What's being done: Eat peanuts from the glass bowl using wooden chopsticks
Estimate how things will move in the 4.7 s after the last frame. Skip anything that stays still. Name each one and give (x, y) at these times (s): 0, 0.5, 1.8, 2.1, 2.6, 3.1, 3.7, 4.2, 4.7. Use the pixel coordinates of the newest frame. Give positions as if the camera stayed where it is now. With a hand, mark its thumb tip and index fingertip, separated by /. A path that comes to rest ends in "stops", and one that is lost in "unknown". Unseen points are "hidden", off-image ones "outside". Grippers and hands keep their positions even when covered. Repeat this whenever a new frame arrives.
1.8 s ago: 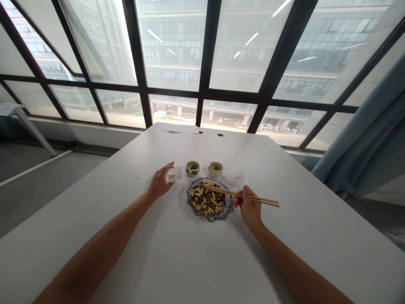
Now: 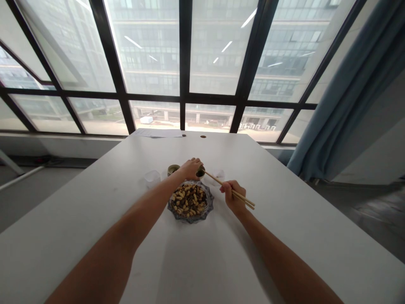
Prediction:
pair of wooden chopsticks: (230, 189) (231, 183) (222, 187) (221, 188) (223, 183) (226, 182) (228, 188) (226, 188) (232, 182)
left hand: (199, 180)/(203, 167) (200, 177)/(201, 163) (157, 181)/(147, 170) (158, 184)/(150, 173) (158, 183)/(151, 173) (158, 183)/(151, 173) (158, 184)/(151, 173) (156, 186)/(152, 173) (157, 180)/(144, 164)
right hand: (225, 183)/(223, 187) (229, 174)/(224, 183) (214, 181)/(216, 190) (212, 181)/(213, 190) (222, 171)/(220, 182) (224, 171)/(222, 182) (218, 179)/(218, 190) (220, 178)/(219, 189) (229, 170)/(226, 181)

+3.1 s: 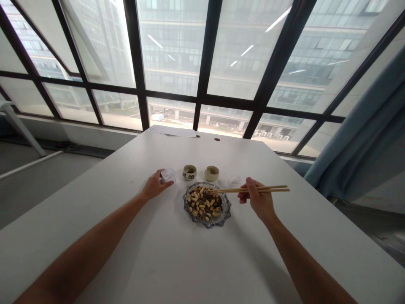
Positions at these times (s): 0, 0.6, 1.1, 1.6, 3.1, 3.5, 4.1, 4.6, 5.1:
pair of wooden chopsticks: (248, 190) (250, 196) (248, 196) (256, 191) (233, 179) (236, 199) (251, 198) (245, 201) (245, 197)
left hand: (172, 181)/(166, 170) (172, 182)/(166, 171) (170, 183)/(167, 170) (172, 178)/(160, 161) (193, 181)/(192, 169) (183, 177)/(178, 162) (166, 180)/(156, 167) (166, 182)/(158, 169) (167, 183)/(162, 176)
right hand: (247, 178)/(242, 189) (241, 186)/(237, 197) (243, 186)/(238, 196) (254, 178)/(247, 189) (230, 171)/(225, 180) (232, 184)/(231, 199) (253, 186)/(243, 198) (246, 190)/(239, 200) (254, 186)/(246, 195)

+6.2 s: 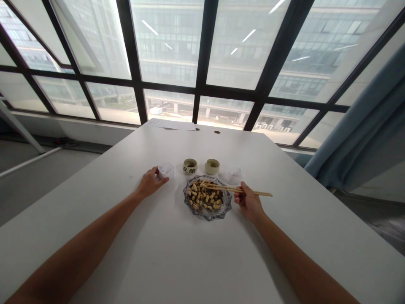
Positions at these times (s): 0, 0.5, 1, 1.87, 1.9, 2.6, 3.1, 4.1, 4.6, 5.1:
pair of wooden chopsticks: (237, 190) (234, 192) (249, 194) (244, 196) (244, 196) (250, 183) (254, 185) (202, 183) (236, 192) (242, 187)
right hand: (241, 179)/(240, 188) (241, 178)/(239, 190) (236, 188)/(239, 197) (232, 193)/(236, 201) (233, 193)/(236, 200) (253, 175)/(251, 182) (252, 177)/(248, 184) (200, 182)/(195, 186) (229, 186)/(234, 197) (234, 179)/(235, 193)

